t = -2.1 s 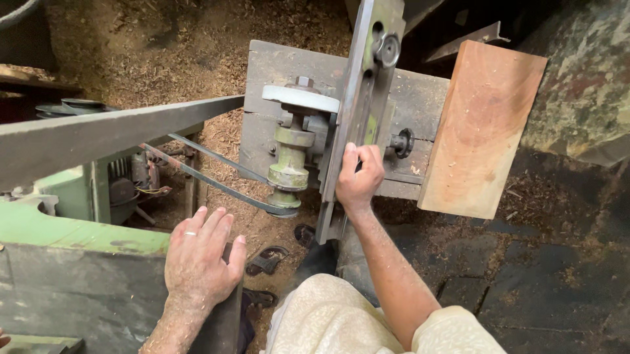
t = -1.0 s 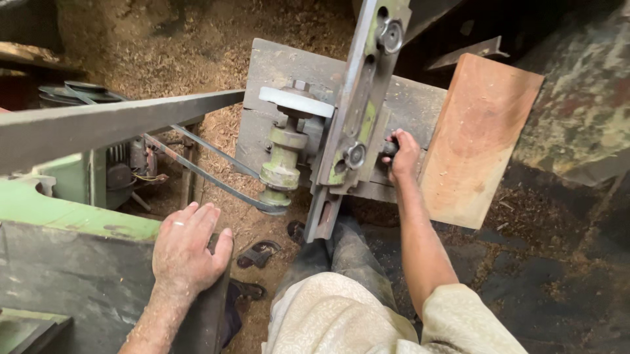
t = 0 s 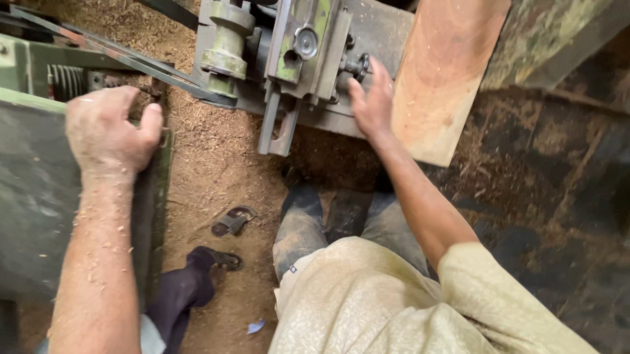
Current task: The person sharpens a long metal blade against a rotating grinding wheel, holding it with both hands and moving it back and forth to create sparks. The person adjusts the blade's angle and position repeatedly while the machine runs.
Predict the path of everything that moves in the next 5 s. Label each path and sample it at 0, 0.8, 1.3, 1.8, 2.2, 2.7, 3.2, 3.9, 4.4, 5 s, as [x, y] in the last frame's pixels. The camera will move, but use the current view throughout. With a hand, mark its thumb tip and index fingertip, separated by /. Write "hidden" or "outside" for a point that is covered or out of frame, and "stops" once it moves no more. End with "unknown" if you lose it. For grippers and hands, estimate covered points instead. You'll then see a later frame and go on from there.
long metal blade in green clamp holder: [306, 10] [306, 10] [306, 10] [306, 10] [306, 10] [306, 10] outside outside outside [324, 23]
left hand: [149, 110]/[136, 103] [302, 170]/[315, 169] [307, 81]/[319, 74] [323, 113]/[332, 121] [327, 175]/[324, 179] [124, 58]/[66, 35] [169, 99]/[133, 73] [155, 65]/[131, 49] stops
right hand: [352, 87]/[371, 66] [446, 144]/[435, 146] [426, 117]/[406, 115] [441, 142]/[427, 152] [434, 240]/[436, 243] [403, 136]/[404, 146] [332, 14]/[337, 28] [336, 16]/[338, 31] [329, 36]/[332, 49] [319, 68]/[320, 86]

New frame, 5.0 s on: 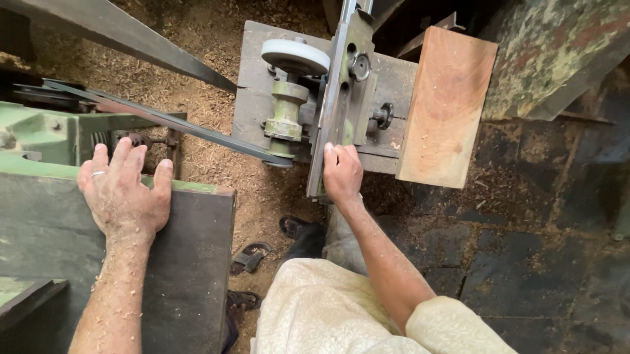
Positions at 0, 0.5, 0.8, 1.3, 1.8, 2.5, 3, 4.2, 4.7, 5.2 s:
long metal blade in green clamp holder: [340, 113] [348, 72] [347, 53] [349, 41] [344, 44] [341, 77] [338, 101] [346, 59] [341, 86] [340, 112]
right hand: [331, 144]/[331, 156] [342, 106]/[339, 125] [344, 92]/[340, 109] [345, 81]/[343, 98] [343, 93]/[344, 103] [333, 127]/[335, 137] [331, 142]/[331, 154] [341, 95]/[341, 107] [333, 126]/[335, 138] [333, 140]/[330, 153]

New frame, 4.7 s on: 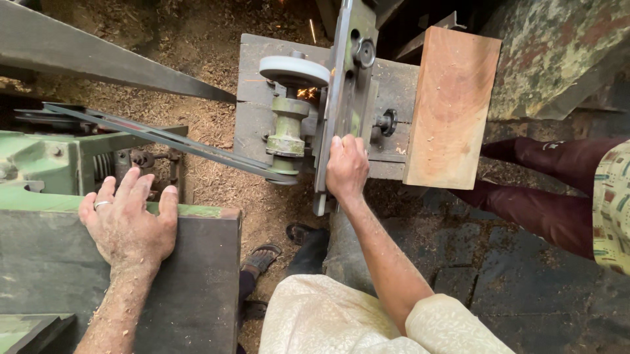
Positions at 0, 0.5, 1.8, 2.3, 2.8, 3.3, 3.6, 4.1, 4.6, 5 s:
long metal blade in green clamp holder: [345, 103] [342, 128] [353, 77] [340, 124] [340, 126] [339, 187] [340, 187] [338, 186] [333, 178] [334, 181]
left hand: [171, 193]/[149, 181] [170, 194]/[148, 182] [172, 192]/[151, 181] [169, 191]/[147, 183] [170, 195]/[149, 186] [164, 202]/[152, 194] [161, 202]/[150, 196] [163, 195]/[151, 186] [162, 195]/[148, 187] [160, 191]/[146, 184]
right hand: [337, 138]/[339, 150] [337, 153]/[335, 166] [345, 111]/[348, 121] [330, 161]/[336, 171] [334, 164]/[336, 172] [328, 232]/[332, 238] [329, 239]/[334, 243] [331, 151]/[345, 146] [341, 123]/[342, 135] [328, 210]/[337, 187]

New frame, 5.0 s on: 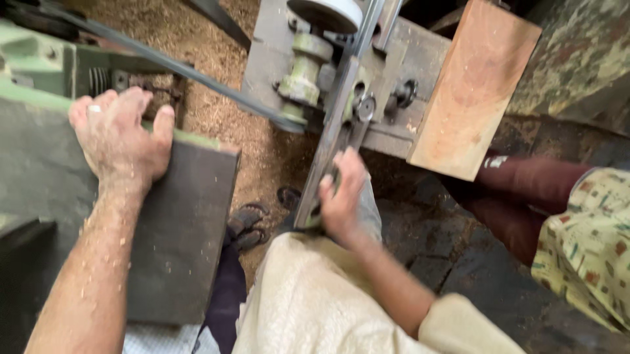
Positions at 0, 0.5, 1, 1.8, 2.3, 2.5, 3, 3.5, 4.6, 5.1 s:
long metal blade in green clamp holder: [338, 146] [353, 101] [368, 58] [378, 24] [374, 34] [374, 34] [375, 26] [373, 32] [357, 80] [356, 89]
black star-shaped adjustment knob: [407, 93] [407, 93] [407, 93] [407, 93] [396, 100] [406, 95] [396, 107] stops
left hand: [161, 119]/[147, 110] [167, 122]/[149, 111] [165, 123]/[149, 114] [166, 124]/[151, 115] [162, 116]/[145, 108] [264, 133]/[246, 138] [239, 68]/[230, 83] [242, 63]/[234, 76] [240, 66]/[235, 74] [240, 72]/[233, 80]
right hand: [329, 171]/[341, 149] [348, 130]/[351, 117] [363, 80]/[364, 71] [374, 46]/[375, 39] [402, 86]/[399, 87] [407, 79]/[408, 83] [361, 56]/[362, 71] [358, 65]/[359, 82] [340, 117]/[341, 131] [343, 111]/[339, 127]

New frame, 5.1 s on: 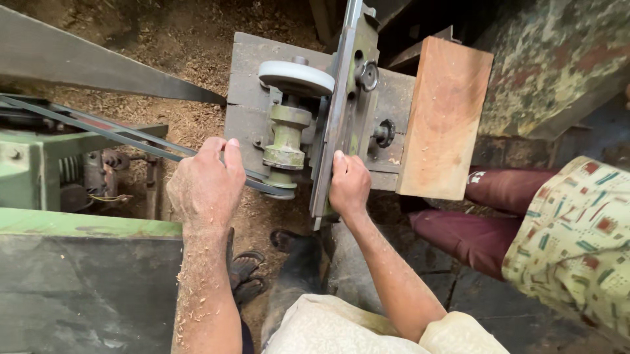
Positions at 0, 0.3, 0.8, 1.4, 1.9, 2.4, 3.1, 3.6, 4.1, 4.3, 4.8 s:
long metal blade in green clamp holder: [346, 126] [350, 104] [355, 75] [352, 74] [346, 97] [339, 125] [343, 111] [351, 71] [350, 73] [344, 101] [341, 135]
right hand: [339, 154]/[337, 167] [344, 129]/[342, 146] [350, 101]/[348, 122] [346, 110]/[346, 122] [339, 133]/[340, 146] [329, 166]/[333, 177] [337, 141]/[335, 156] [346, 99]/[342, 115] [345, 106]/[341, 120] [337, 137]/[336, 147] [397, 115]/[390, 125]

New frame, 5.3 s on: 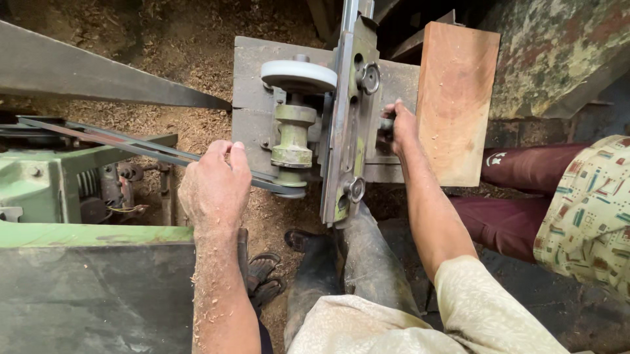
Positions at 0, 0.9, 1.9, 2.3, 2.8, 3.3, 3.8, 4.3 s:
long metal blade in green clamp holder: [350, 130] [346, 118] [351, 99] [352, 88] [355, 75] [354, 55] [352, 60] [351, 68]
right hand: [400, 98]/[392, 102] [343, 154]/[345, 141] [346, 139]/[348, 126] [348, 127]/[349, 114] [350, 112]/[351, 101] [350, 94]/[355, 98] [343, 107]/[350, 108] [341, 116]/[349, 114]

